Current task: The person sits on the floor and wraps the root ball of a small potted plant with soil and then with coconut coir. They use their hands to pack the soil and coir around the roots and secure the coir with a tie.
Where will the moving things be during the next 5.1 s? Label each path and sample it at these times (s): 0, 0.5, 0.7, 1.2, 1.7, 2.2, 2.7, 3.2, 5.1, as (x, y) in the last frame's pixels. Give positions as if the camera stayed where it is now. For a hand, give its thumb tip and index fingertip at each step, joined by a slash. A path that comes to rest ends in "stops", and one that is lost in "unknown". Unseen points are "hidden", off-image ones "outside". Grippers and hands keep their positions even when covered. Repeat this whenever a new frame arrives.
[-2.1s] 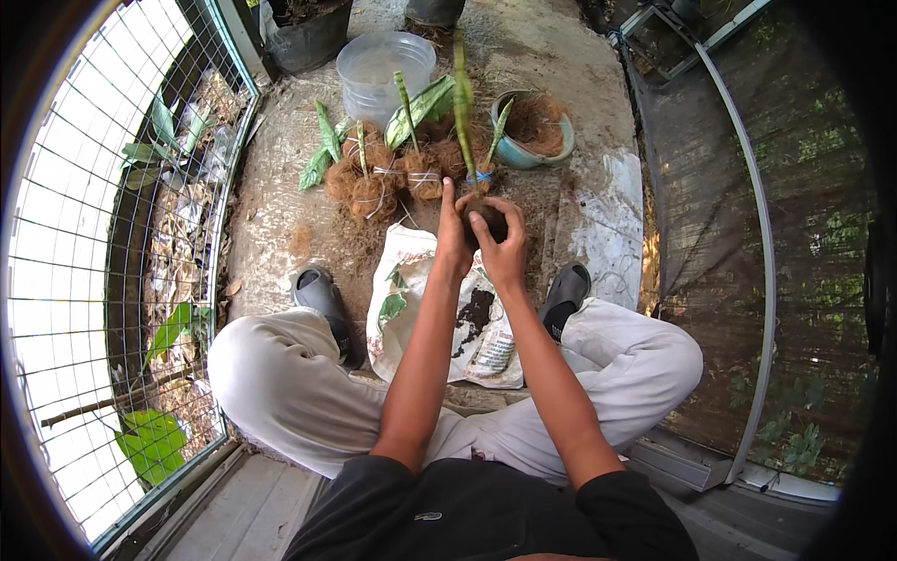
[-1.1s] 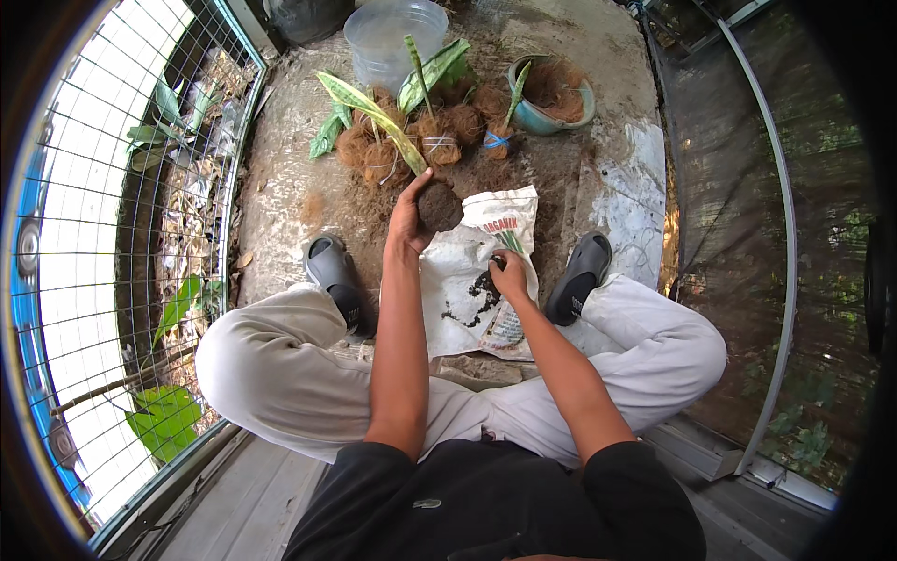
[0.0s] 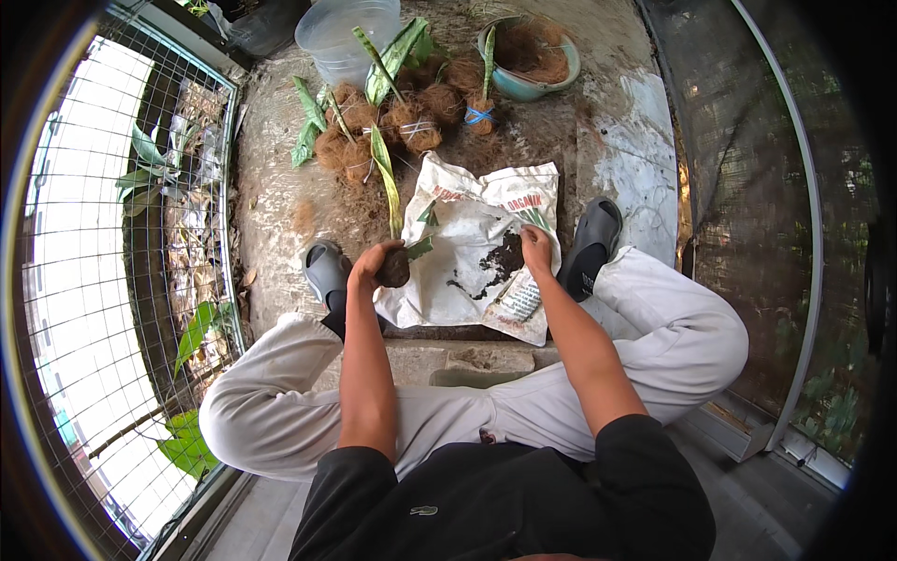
snake plant with soil root ball: (394, 264) (464, 229) (518, 224) (580, 215) (603, 212) (418, 191) (340, 247) (356, 231) (517, 211)
white printed sack: (474, 252) (501, 241) (517, 261) (546, 266) (559, 273) (465, 208) (441, 225) (443, 234) (443, 234)
handful of dark soil: (503, 258) (525, 243) hidden hidden hidden (492, 236) (514, 217) (515, 205) hidden
left hand: (398, 240)/(405, 249) (475, 191)/(483, 208) (533, 182)/(541, 201) (601, 179)/(605, 200) (627, 175)/(629, 195) (426, 146)/(441, 163) (338, 217)/(352, 227) (335, 197)/(361, 204) (488, 170)/(527, 172)
right hand: (522, 229)/(524, 225) (548, 226)/(543, 227) (546, 227)/(541, 226) (542, 216)/(536, 211) (552, 211)/(545, 197) (497, 219)/(490, 217) (522, 209)/(511, 203) (523, 192)/(519, 189) (583, 185)/(550, 144)

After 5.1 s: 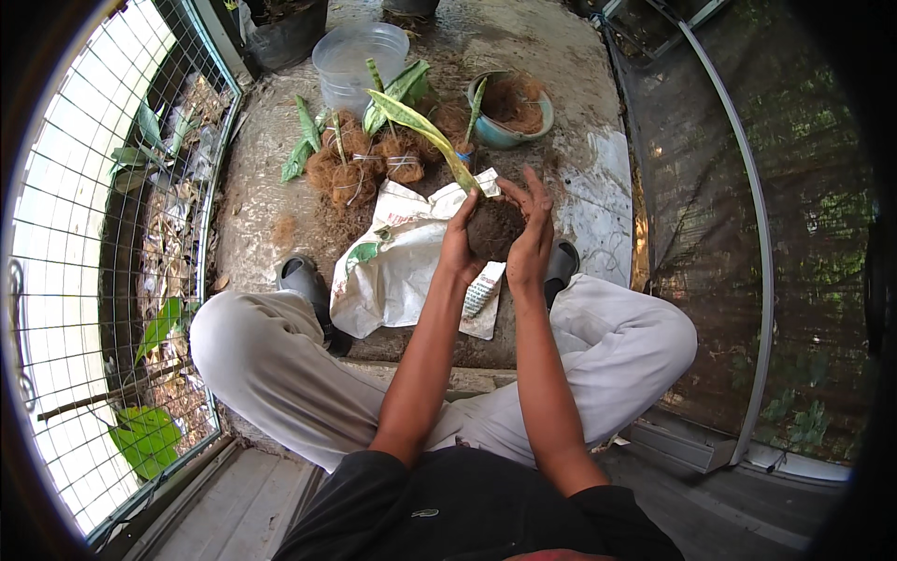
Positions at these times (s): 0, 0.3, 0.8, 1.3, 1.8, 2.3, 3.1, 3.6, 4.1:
left hand: (468, 191)/(501, 197) (463, 187)/(494, 190) (461, 186)/(494, 190) (476, 190)/(499, 191) (492, 201)/(503, 206) (490, 210)/(500, 212) (484, 198)/(498, 199) (489, 193)/(487, 184) (473, 186)/(480, 199)
right hand: (551, 199)/(525, 171) (531, 202)/(507, 158) (549, 202)/(508, 159) (509, 188)/(500, 175) (509, 196)/(510, 178) (512, 195)/(500, 181) (517, 187)/(493, 182) (510, 197)/(491, 194) (495, 196)/(481, 198)

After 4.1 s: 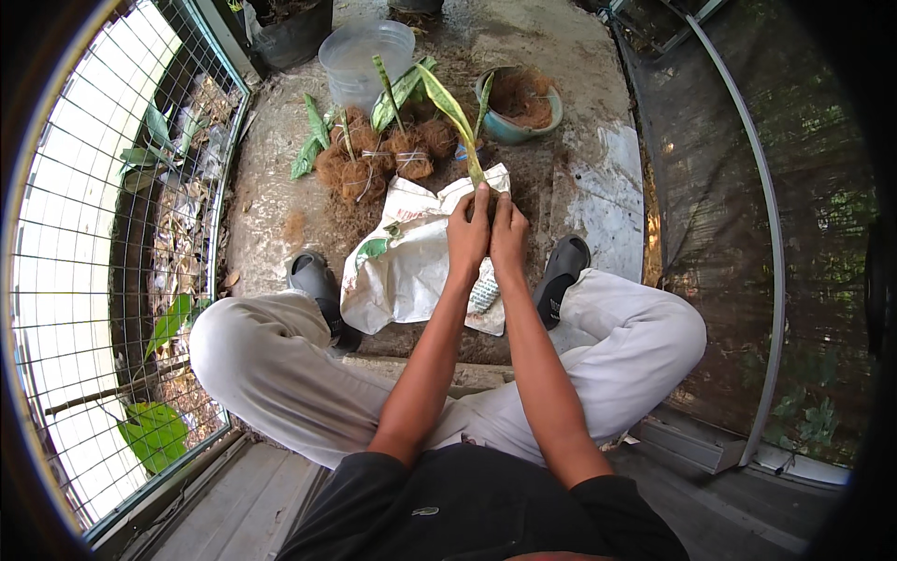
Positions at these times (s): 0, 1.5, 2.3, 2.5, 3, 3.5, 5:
left hand: (481, 186)/(488, 199) (481, 182)/(474, 176) (507, 217)/(508, 185) (516, 206)/(495, 171) (463, 190)/(477, 206) (456, 178)/(474, 190) (508, 224)/(507, 215)
right hand: (503, 196)/(489, 198) (506, 190)/(487, 190) (510, 203)/(493, 197) (516, 197)/(498, 193) (482, 190)/(475, 187) (489, 190)/(470, 182) (510, 195)/(480, 193)

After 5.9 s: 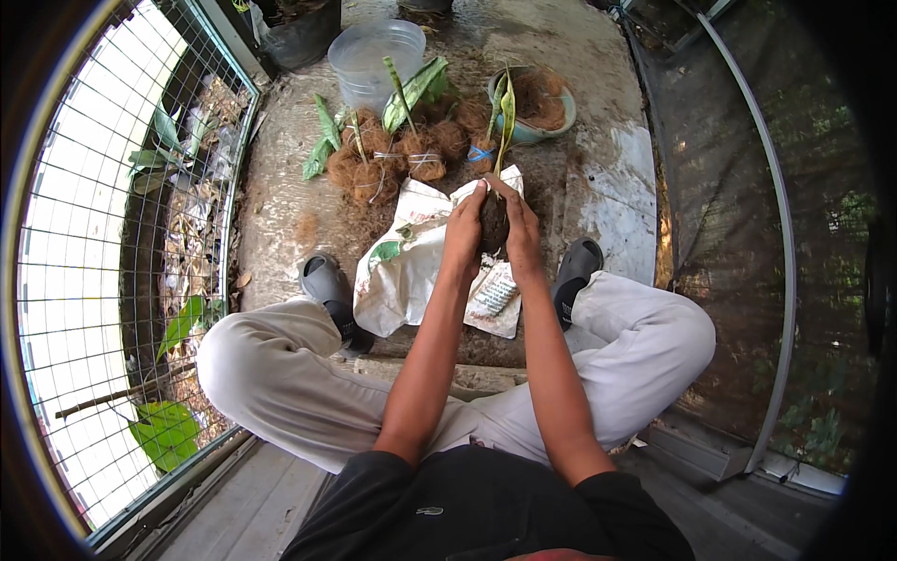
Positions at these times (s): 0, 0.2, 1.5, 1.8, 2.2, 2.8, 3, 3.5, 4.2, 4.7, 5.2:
snake plant with soil root ball: (492, 219) (495, 219) (418, 203) (423, 205) (429, 205) stops
left hand: (478, 184)/(496, 197) (478, 184)/(497, 197) (391, 188)/(413, 180) (395, 189)/(417, 182) (403, 189)/(423, 183) (401, 190)/(422, 184) (402, 189)/(422, 182) (401, 187)/(421, 181) stops
right hand: (513, 194)/(494, 178) (519, 194)/(494, 183) (551, 116)/(562, 121) (542, 118)/(552, 121) (544, 118)/(560, 115) (542, 106)/(544, 100) (539, 104)/(544, 99) (561, 85)/(564, 87) (626, 102)/(630, 106) (552, 121)/(560, 123) (572, 94)/(578, 99)

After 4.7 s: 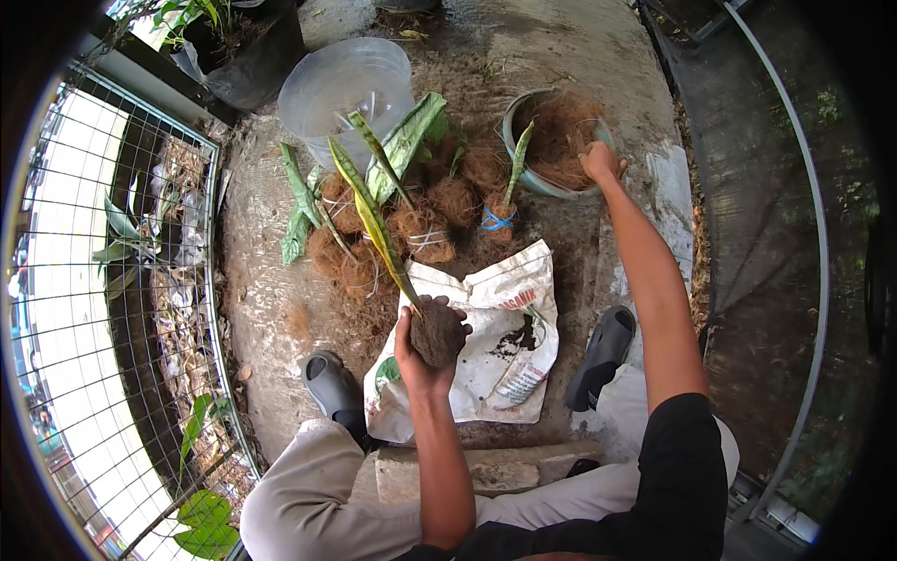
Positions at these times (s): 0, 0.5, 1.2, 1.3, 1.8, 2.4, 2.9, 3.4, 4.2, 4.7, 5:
snake plant with soil root ball: (436, 331) (438, 335) (443, 332) (446, 332) (448, 335) (447, 338) (448, 336) (441, 337) (434, 379) (444, 382) (443, 393)
clump of brown coconut coir: (569, 133) (573, 129) (573, 127) (574, 125) (590, 89) (575, 118) (571, 136) (587, 127) (462, 359) (473, 359) (558, 277)
left hand: (397, 313)/(423, 299) (400, 315)/(428, 299) (406, 312)/(432, 297) (407, 311)/(433, 297) (410, 313)/(438, 298) (409, 314)/(437, 299) (409, 313)/(437, 299) (402, 312)/(435, 299) (390, 351)/(434, 316) (394, 358)/(444, 326) (386, 366)/(448, 350)
right hand: (577, 154)/(586, 155) (606, 126)/(611, 129) (566, 158)/(554, 136) (566, 151)/(554, 137) (620, 86)/(618, 74) (622, 108)/(619, 99) (552, 184)/(550, 156) (630, 126)/(625, 94) (548, 368)/(517, 320) (509, 410)/(521, 343) (620, 323)/(609, 288)

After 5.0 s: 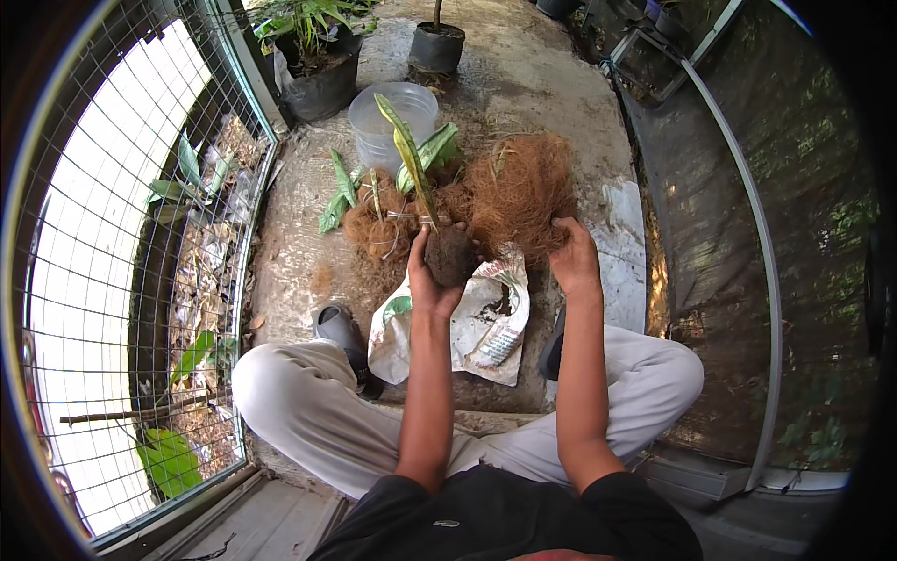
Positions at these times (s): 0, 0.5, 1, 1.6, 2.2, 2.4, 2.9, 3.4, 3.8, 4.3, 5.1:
snake plant with soil root ball: (450, 255) (435, 248) (454, 253) (466, 265) (492, 271) (499, 273) (521, 271) (533, 273) (547, 262) (559, 254) (533, 256)
clump of brown coconut coir: (519, 194) (538, 283) (499, 271) (519, 297) (533, 284) (531, 284) (541, 288) (544, 288) (537, 296) (539, 292) (518, 279)
left hand: (419, 229)/(456, 222) (401, 227)/(430, 216) (421, 224)/(445, 217) (431, 234)/(453, 228) (459, 244)/(476, 236) (485, 250)/(486, 246) (500, 265)/(514, 244) (523, 261)/(524, 240) (430, 255)/(414, 231) (519, 340)/(499, 284) (565, 301)/(544, 266)
right hand: (557, 218)/(550, 204) (545, 255)/(525, 244) (496, 255)/(498, 239) (491, 280)/(484, 261) (524, 269)/(535, 250) (545, 268)/(527, 247) (550, 261)/(532, 244) (557, 264)/(529, 246) (579, 257)/(557, 237) (582, 253)/(562, 231) (555, 270)/(531, 252)

